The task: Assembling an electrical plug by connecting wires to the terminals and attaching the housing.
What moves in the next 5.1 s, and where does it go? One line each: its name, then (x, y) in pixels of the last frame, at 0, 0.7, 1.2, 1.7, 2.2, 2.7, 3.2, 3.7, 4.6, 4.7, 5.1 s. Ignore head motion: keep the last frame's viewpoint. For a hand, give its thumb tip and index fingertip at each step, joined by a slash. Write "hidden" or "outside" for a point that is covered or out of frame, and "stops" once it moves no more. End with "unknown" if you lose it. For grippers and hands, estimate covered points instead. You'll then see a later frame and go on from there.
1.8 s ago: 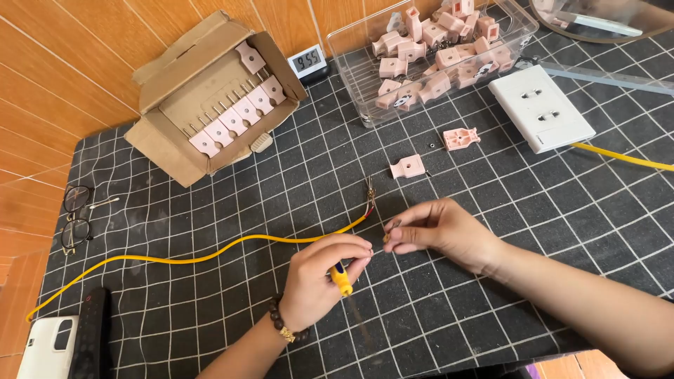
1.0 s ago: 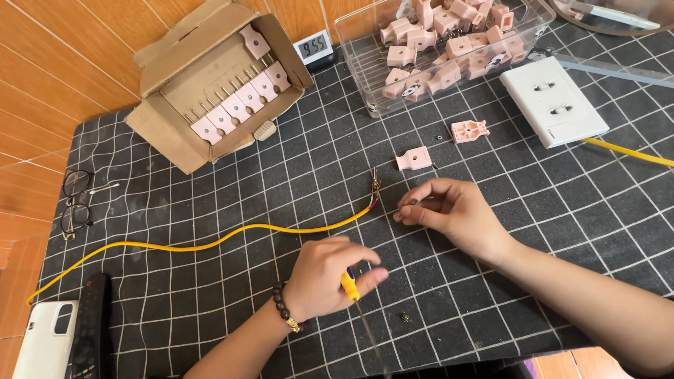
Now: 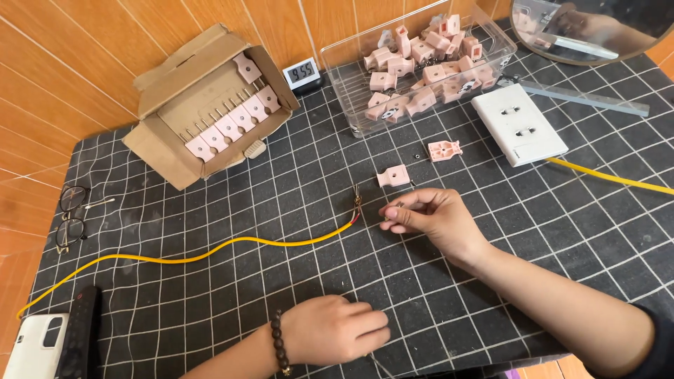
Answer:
yellow and blue screwdriver: (374, 360) (338, 238) (347, 255) (339, 252) (340, 251) (336, 248) (337, 248) (337, 248) (349, 257) (351, 256) (307, 224)
small metal plug prong: (394, 208) (382, 221) (375, 230) (376, 234) (374, 235) (376, 230) (374, 232) (375, 233) (380, 229) (380, 228) (395, 203)
tiny metal screw: hidden hidden hidden hidden hidden hidden hidden (366, 244) (374, 245) (374, 245) (379, 232)
left hand: (382, 328)/(375, 331) (353, 237)/(358, 224) (362, 249)/(365, 240) (359, 240)/(360, 233) (361, 243)/(362, 238) (357, 242)/(360, 235) (360, 243)/(360, 239) (361, 247)/(362, 240) (355, 248)/(368, 238) (357, 249)/(369, 236) (331, 228)/(322, 203)
right hand: (389, 213)/(385, 212) (378, 228)/(367, 217) (375, 241)/(372, 232) (371, 244)/(373, 235) (370, 247)/(370, 236) (373, 239)/(372, 235) (369, 243)/(370, 238) (370, 243)/(371, 238) (378, 235)/(376, 236) (377, 234)/(375, 236) (392, 207)/(389, 208)

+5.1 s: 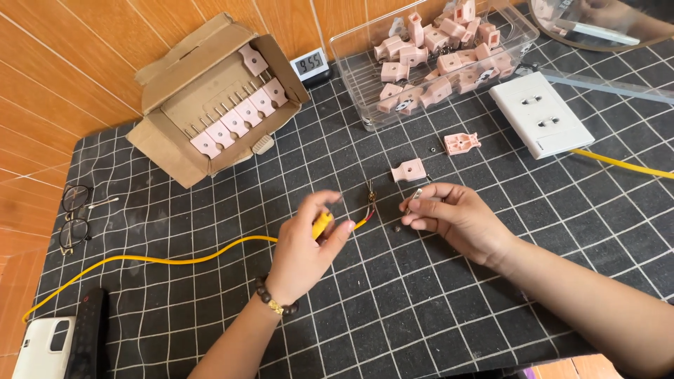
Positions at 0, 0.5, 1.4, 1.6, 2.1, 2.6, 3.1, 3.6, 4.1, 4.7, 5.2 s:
yellow and blue screwdriver: (322, 222) (405, 271) (353, 251) (353, 254) (352, 257) (365, 257) (374, 260) (359, 259) (357, 259) (323, 217) (329, 212)
small metal plug prong: (414, 198) (415, 197) (391, 235) (393, 236) (393, 240) (394, 234) (393, 239) (396, 241) (393, 240) (410, 207) (418, 193)
tiny metal screw: (397, 228) hidden hidden (388, 245) (388, 250) hidden hidden hidden (389, 252) (403, 219) (411, 202)
left hand: (348, 226)/(337, 199) (381, 253)/(403, 242) (386, 241)/(385, 236) (386, 248)/(382, 241) (383, 250)/(379, 245) (387, 254)/(388, 245) (384, 257)/(386, 253) (386, 254)/(382, 245) (386, 252)/(380, 248) (326, 228)/(347, 203) (334, 226)/(336, 200)
right hand: (411, 203)/(407, 203) (411, 202)/(411, 198) (389, 246)/(385, 239) (396, 248)/(390, 244) (395, 254)/(390, 248) (397, 245)/(392, 242) (394, 250)/(392, 248) (395, 255)/(396, 252) (398, 250)/(393, 245) (412, 218)/(409, 213) (416, 201)/(415, 192)

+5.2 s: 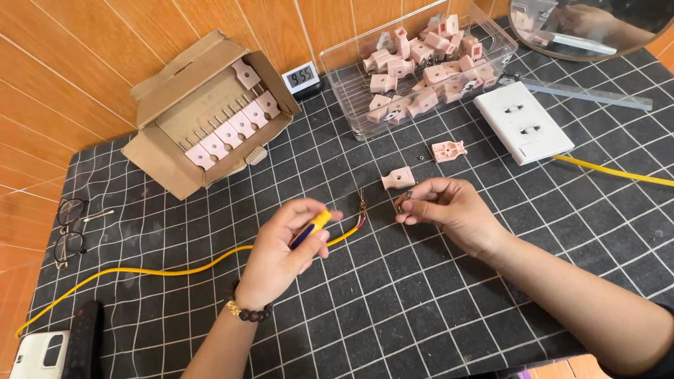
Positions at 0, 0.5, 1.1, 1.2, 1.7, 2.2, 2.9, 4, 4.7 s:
yellow and blue screwdriver: (319, 221) (322, 236) (323, 232) (332, 234) (322, 235) (325, 237) (328, 232) (309, 210) (309, 210)
yellow cable with stripped wire ends: (222, 258) (222, 258) (222, 258) (222, 258) (222, 258) (222, 258) (222, 258) (238, 270) (238, 272)
small metal plug prong: (405, 200) (401, 208) (398, 213) (397, 215) (404, 206) (401, 210) (401, 206) (397, 204) (392, 213)
tiny metal screw: (400, 210) (396, 217) (393, 217) (392, 221) (398, 215) (396, 217) (398, 216) hidden hidden
left hand: (324, 235)/(326, 209) (323, 231)/(328, 231) (329, 230)/(331, 221) (330, 234)/(339, 221) (327, 240)/(332, 225) (315, 231)/(326, 232) (322, 232)/(328, 212) (366, 254)/(364, 250) (369, 256)/(366, 254)
right hand: (404, 208)/(403, 200) (400, 217)/(400, 208) (399, 223)/(400, 211) (398, 226)/(399, 214) (404, 215)/(405, 206) (400, 220)/(402, 211) (402, 213)/(402, 205) (402, 206)/(398, 204) (396, 221)/(395, 216)

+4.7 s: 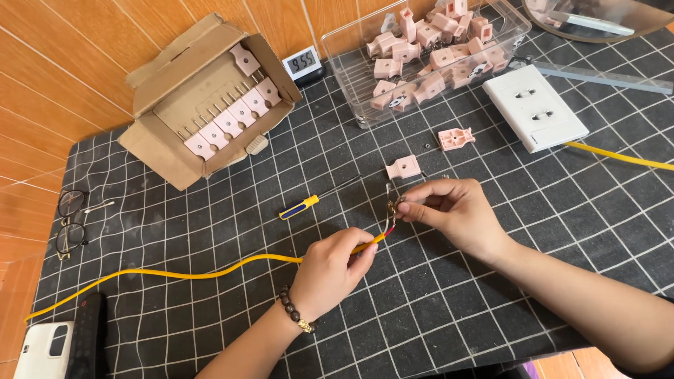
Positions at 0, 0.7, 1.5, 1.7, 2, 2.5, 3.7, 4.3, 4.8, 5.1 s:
yellow and blue screwdriver: (312, 200) (312, 200) (312, 200) (313, 199) (313, 192) (323, 224) (329, 225) stops
yellow cable with stripped wire ends: (240, 263) (238, 263) (234, 261) stops
left hand: (374, 247)/(370, 245) (369, 242)/(365, 241) (352, 230)/(357, 227) (306, 219)/(316, 192) (291, 195)/(306, 184) (316, 219)/(322, 222) (323, 222)/(331, 220) (321, 228)/(326, 214) (323, 225)/(330, 215) (316, 223)/(326, 212)

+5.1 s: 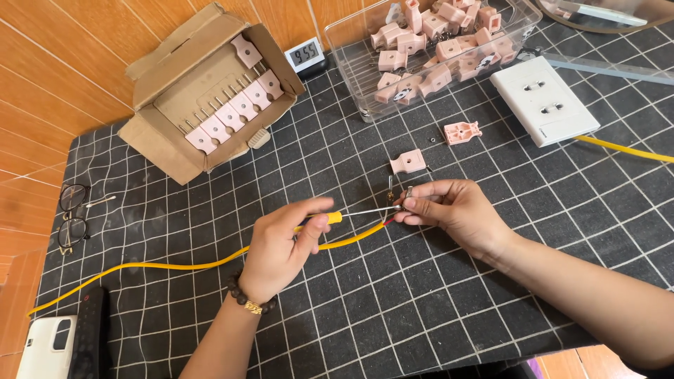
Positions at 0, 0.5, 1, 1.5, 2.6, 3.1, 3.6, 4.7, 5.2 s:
yellow and blue screwdriver: (333, 218) (335, 216) (335, 217) (338, 217) (309, 198) stops
small metal plug prong: (406, 197) (407, 197) (408, 196) (408, 195) (403, 201) (405, 201) (387, 188) stops
pink plug housing half: (409, 162) (409, 162) (409, 162) (409, 162) (409, 162) (409, 162) (409, 162) (418, 176) (405, 204)
left hand: (320, 219)/(329, 208) (328, 221)/(341, 220) (337, 223)/(337, 215) (335, 224)/(343, 212) (311, 201)/(314, 187) (375, 251)/(373, 236) (373, 244)/(378, 238) stops
right hand: (406, 204)/(400, 198) (405, 205)/(400, 199) (407, 204)/(401, 198) (407, 203)/(403, 200) (406, 214)/(400, 209) (410, 210)/(403, 207) (462, 148)/(441, 124) (412, 193)/(407, 180) (412, 203)/(407, 184)

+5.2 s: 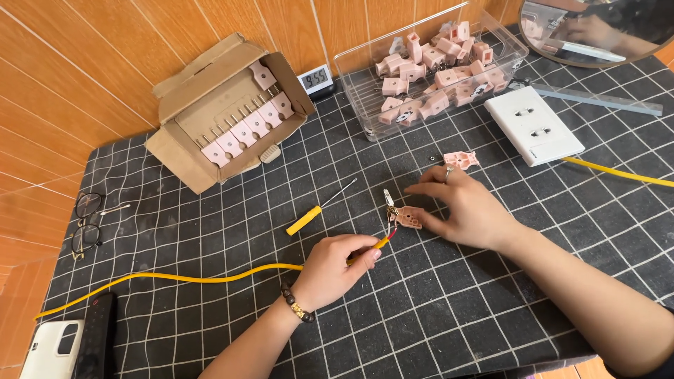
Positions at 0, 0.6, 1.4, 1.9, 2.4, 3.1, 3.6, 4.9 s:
yellow cable with stripped wire ends: (249, 273) (249, 272) (252, 272) (251, 270) (251, 271) (253, 276) (249, 280) (241, 289)
small metal plug prong: (389, 200) (387, 197) (395, 195) (402, 197) (404, 205) (402, 205) (399, 219) (394, 238)
pink plug housing half: (409, 217) (423, 208) (412, 206) (409, 206) (408, 211) (405, 214) (400, 227) (391, 254)
left hand: (375, 251)/(383, 243) (374, 250)/(383, 242) (380, 249)/(388, 232) (377, 246)/(389, 231) (377, 245)/(390, 234) (381, 249)/(396, 235) (382, 242)/(378, 229) (383, 240)/(386, 230)
right hand: (415, 215)/(410, 198) (417, 213)/(403, 201) (403, 217)/(398, 212) (405, 219)/(388, 201) (397, 227)/(389, 216) (406, 210)/(385, 205) (397, 223)/(383, 235) (375, 255)/(375, 263)

